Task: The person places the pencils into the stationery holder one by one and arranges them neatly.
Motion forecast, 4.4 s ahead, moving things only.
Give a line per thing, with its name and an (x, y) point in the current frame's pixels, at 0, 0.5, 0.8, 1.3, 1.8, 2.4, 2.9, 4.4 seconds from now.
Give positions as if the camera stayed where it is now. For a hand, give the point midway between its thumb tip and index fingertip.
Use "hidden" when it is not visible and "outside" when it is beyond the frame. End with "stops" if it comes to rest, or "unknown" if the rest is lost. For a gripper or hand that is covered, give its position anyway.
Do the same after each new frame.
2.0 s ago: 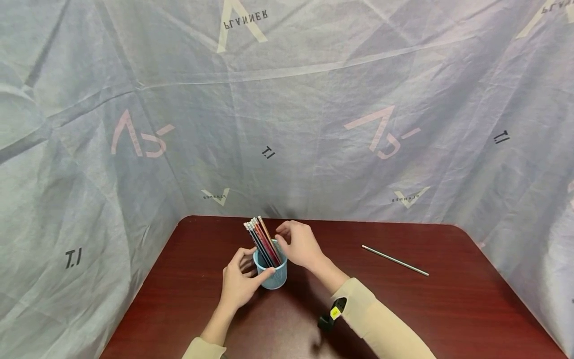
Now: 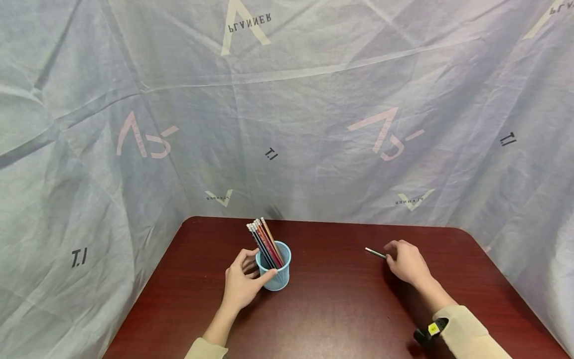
green pencil: (387, 257) (394, 262) (391, 263) (369, 247) (341, 240) (301, 223) (281, 234) (266, 242)
right hand: (390, 253) (391, 262) (391, 262) (371, 246) (341, 236) (305, 221) (283, 231) (270, 246)

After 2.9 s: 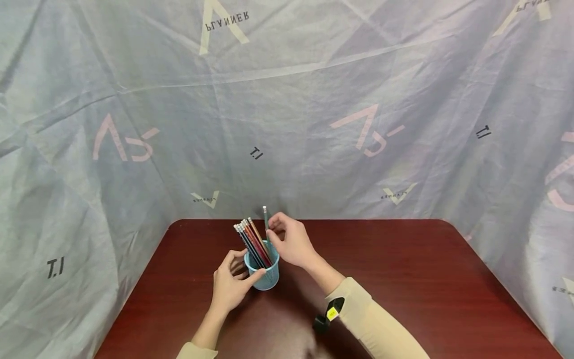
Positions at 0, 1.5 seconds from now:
green pencil: (268, 233) (252, 241)
right hand: (270, 230) (258, 246)

